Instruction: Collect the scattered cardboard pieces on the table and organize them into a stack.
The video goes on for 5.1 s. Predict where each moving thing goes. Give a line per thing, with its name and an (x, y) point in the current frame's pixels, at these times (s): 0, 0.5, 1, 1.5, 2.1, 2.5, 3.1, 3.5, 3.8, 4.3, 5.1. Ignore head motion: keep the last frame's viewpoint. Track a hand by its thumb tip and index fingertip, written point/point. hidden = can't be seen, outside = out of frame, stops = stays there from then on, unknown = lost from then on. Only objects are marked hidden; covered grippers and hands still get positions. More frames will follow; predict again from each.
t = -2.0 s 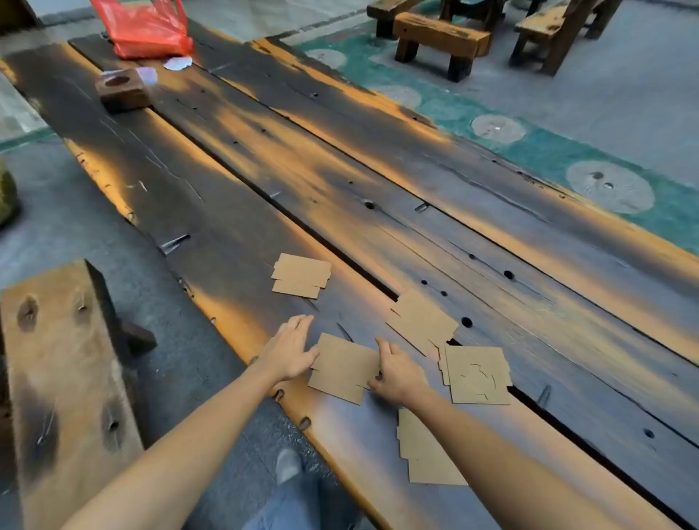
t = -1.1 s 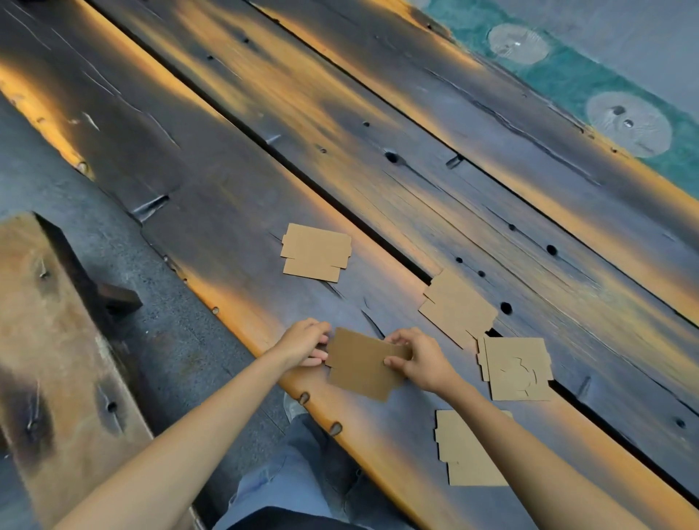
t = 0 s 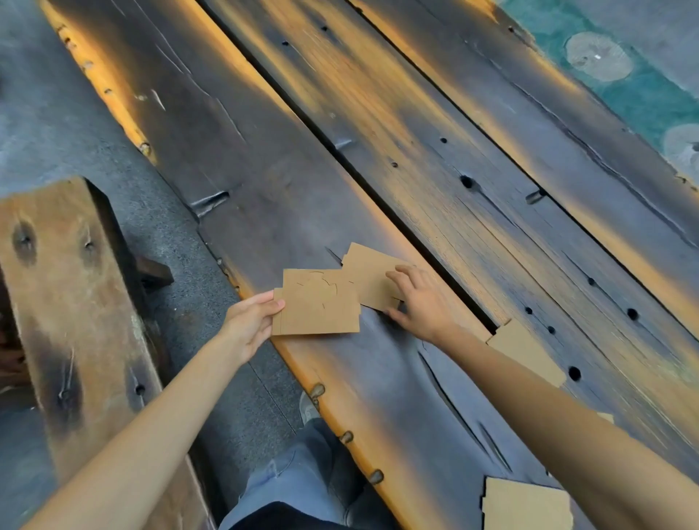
brown cardboard piece: (318, 302) (300, 288) (310, 275) (354, 309) (382, 291) (397, 296) (427, 315) (435, 323) (435, 322) hidden hidden
brown cardboard piece: (375, 276) (374, 276) (400, 266) (388, 285) (418, 294) (428, 314) (450, 337) (457, 345) (457, 343) (479, 354) hidden
brown cardboard piece: (526, 354) (526, 354) (526, 354) (526, 354) (526, 354) (526, 354) (526, 354) (518, 363) (530, 359) (533, 345) (585, 392)
left hand: (283, 307)/(285, 295) (267, 295)/(266, 282) (280, 273)/(283, 260) (343, 286)/(357, 276) (370, 277)/(383, 276) (404, 313)/(403, 296) (433, 337)/(434, 319) (442, 346)/(444, 328) (442, 347)/(443, 329) (480, 358)/(476, 334) (561, 407)/(563, 382)
right hand: (386, 311)/(392, 274) (380, 312)/(384, 281) (431, 254)/(423, 255) (438, 273)/(425, 276) (465, 304)/(457, 295) (473, 328)/(469, 319) (523, 349)/(529, 342) (522, 394)/(555, 349) (562, 369)/(561, 359) (552, 385)/(549, 357) (581, 459)/(580, 418)

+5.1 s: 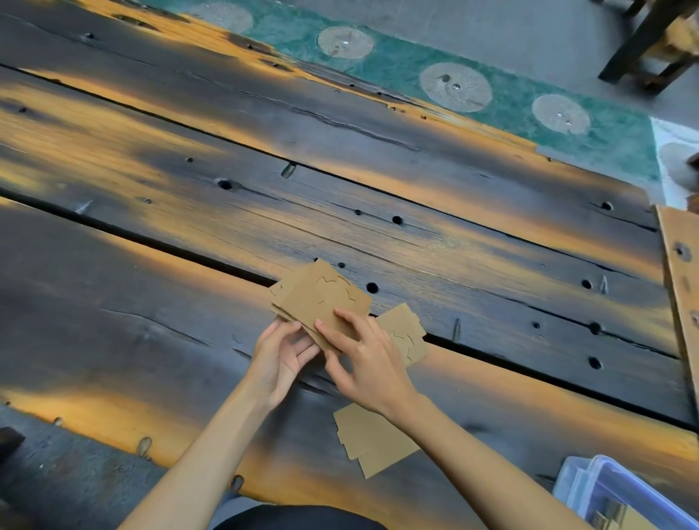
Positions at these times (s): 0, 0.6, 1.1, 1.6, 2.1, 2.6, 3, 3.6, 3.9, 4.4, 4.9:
brown cardboard piece: (324, 301) (331, 320) (324, 328) (326, 327) (336, 336) hidden hidden hidden hidden hidden hidden
brown cardboard piece: (400, 334) (392, 338) (389, 341) (398, 333) (407, 327) (366, 359) (341, 363) (311, 369) (307, 375) (321, 371) hidden
brown cardboard piece: (375, 438) (375, 438) (375, 438) (375, 438) (375, 438) (375, 438) (375, 438) (380, 437) (385, 433) (368, 335) (330, 360)
left hand: (304, 324)/(309, 303) (312, 338)/(313, 324) (307, 346)/(307, 335) (307, 342)/(308, 331) (319, 345)/(321, 332) (351, 371)/(350, 352) (320, 372)/(321, 354) (290, 385)/(292, 367) (286, 392)/(287, 374) (306, 393)/(306, 374) (318, 396)/(317, 371)
right hand: (330, 353)/(317, 323) (384, 335)/(382, 316) (390, 356)/(432, 324) (416, 342)/(428, 316) (431, 307)/(438, 292) (382, 325)/(380, 304) (387, 326)/(387, 313) (396, 448)/(377, 388) (400, 445)/(396, 405) (390, 363)/(378, 331) (334, 408)/(324, 363)

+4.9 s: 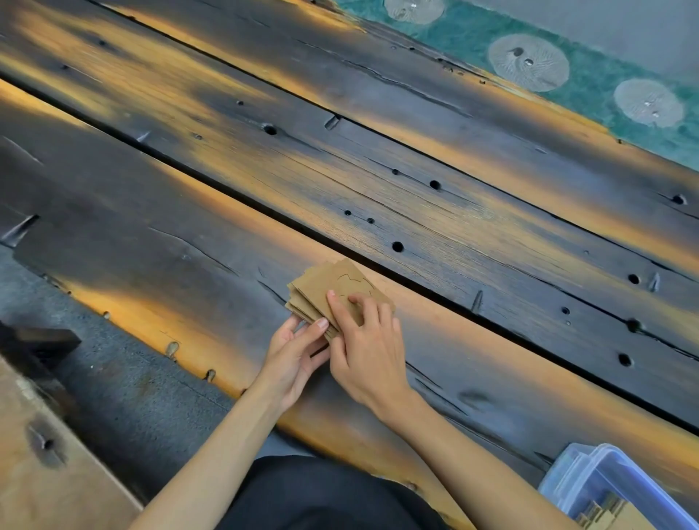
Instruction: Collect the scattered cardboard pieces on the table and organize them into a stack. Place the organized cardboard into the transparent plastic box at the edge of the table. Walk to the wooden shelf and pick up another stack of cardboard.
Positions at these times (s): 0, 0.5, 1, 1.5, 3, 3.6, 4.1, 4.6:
brown cardboard piece: (343, 293) (339, 302) (353, 334) (429, 401) outside outside stops
left hand: (326, 322)/(329, 302) (328, 334)/(325, 315) (331, 356)/(331, 336) (382, 367)/(386, 349) outside/(605, 509) (631, 497)/(642, 457) (516, 446)/(507, 385) (340, 485)/(302, 427)
right hand: (340, 335)/(337, 294) (337, 339)/(334, 304) (377, 359)/(388, 340) (448, 424)/(462, 401) outside (694, 529)/(692, 517) (562, 467)/(578, 408) (382, 501)/(390, 418)

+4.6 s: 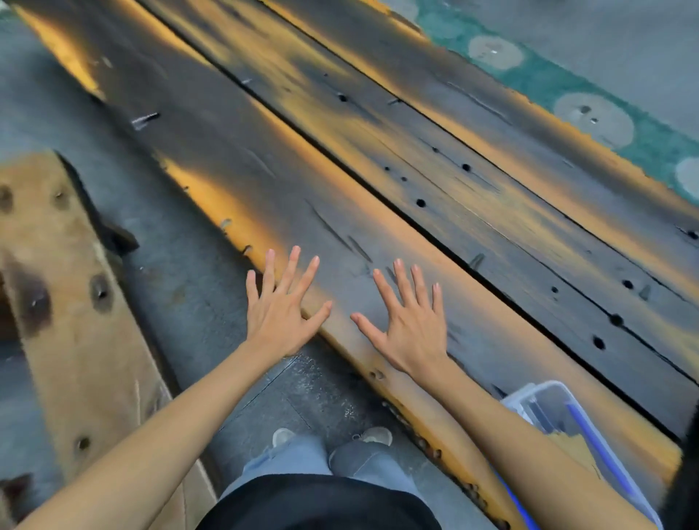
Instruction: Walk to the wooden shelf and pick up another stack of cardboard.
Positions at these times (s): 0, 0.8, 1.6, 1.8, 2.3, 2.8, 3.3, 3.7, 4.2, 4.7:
left hand: (329, 304)/(314, 259) (30, 384)/outside unknown
right hand: (356, 313)/(379, 270) (70, 351)/(69, 288) outside unknown

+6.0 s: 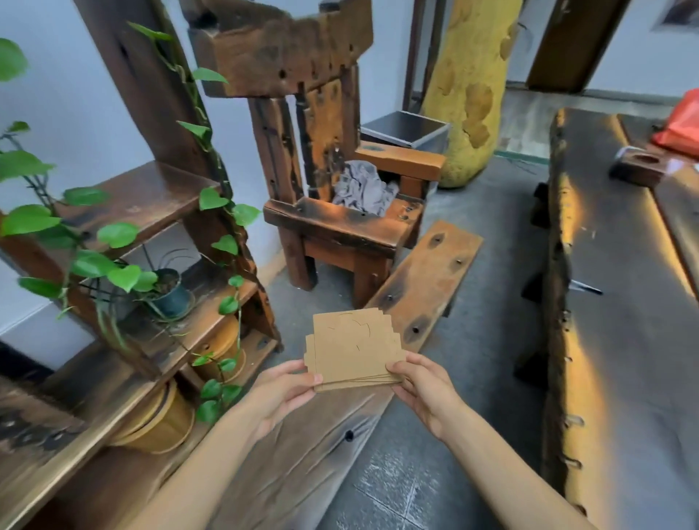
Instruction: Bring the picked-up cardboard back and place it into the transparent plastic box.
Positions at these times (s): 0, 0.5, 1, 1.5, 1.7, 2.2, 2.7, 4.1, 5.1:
stack of brown cardboard: (353, 348) (432, 387) (483, 442) outside outside outside outside hidden hidden
left hand: (320, 382)/(315, 365) (392, 410)/(385, 388) (435, 438)/(428, 421) (506, 503)/(506, 488) outside outside outside outside unknown
right hand: (387, 370)/(388, 355) (465, 423)/(466, 408) (509, 496)/(518, 484) outside outside outside outside unknown

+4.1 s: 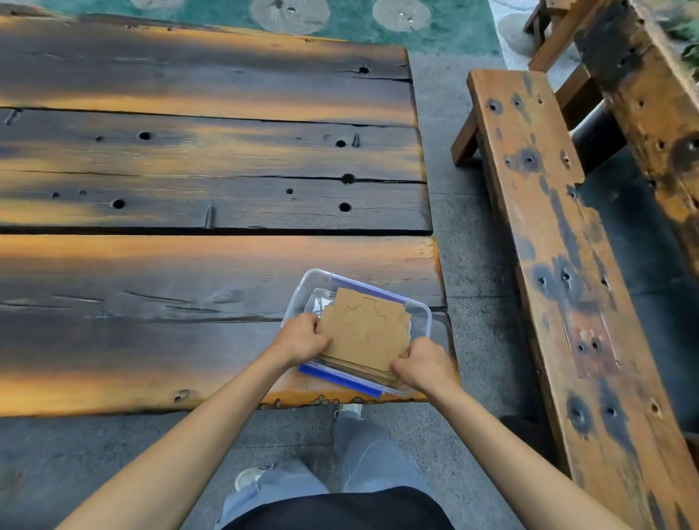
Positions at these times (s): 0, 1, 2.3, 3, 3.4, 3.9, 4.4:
left hand: (326, 336)/(323, 340) (346, 322)/(336, 318) (351, 334)/(335, 325) (354, 342)/(350, 332) (352, 344)/(347, 326) (352, 333)/(332, 311) (328, 311)/(304, 282)
right hand: (399, 363)/(403, 367) (359, 290)/(382, 300) (338, 325)/(337, 306) (342, 328)/(340, 314) (352, 337)/(337, 308) (351, 330)/(332, 302) (321, 312)/(312, 274)

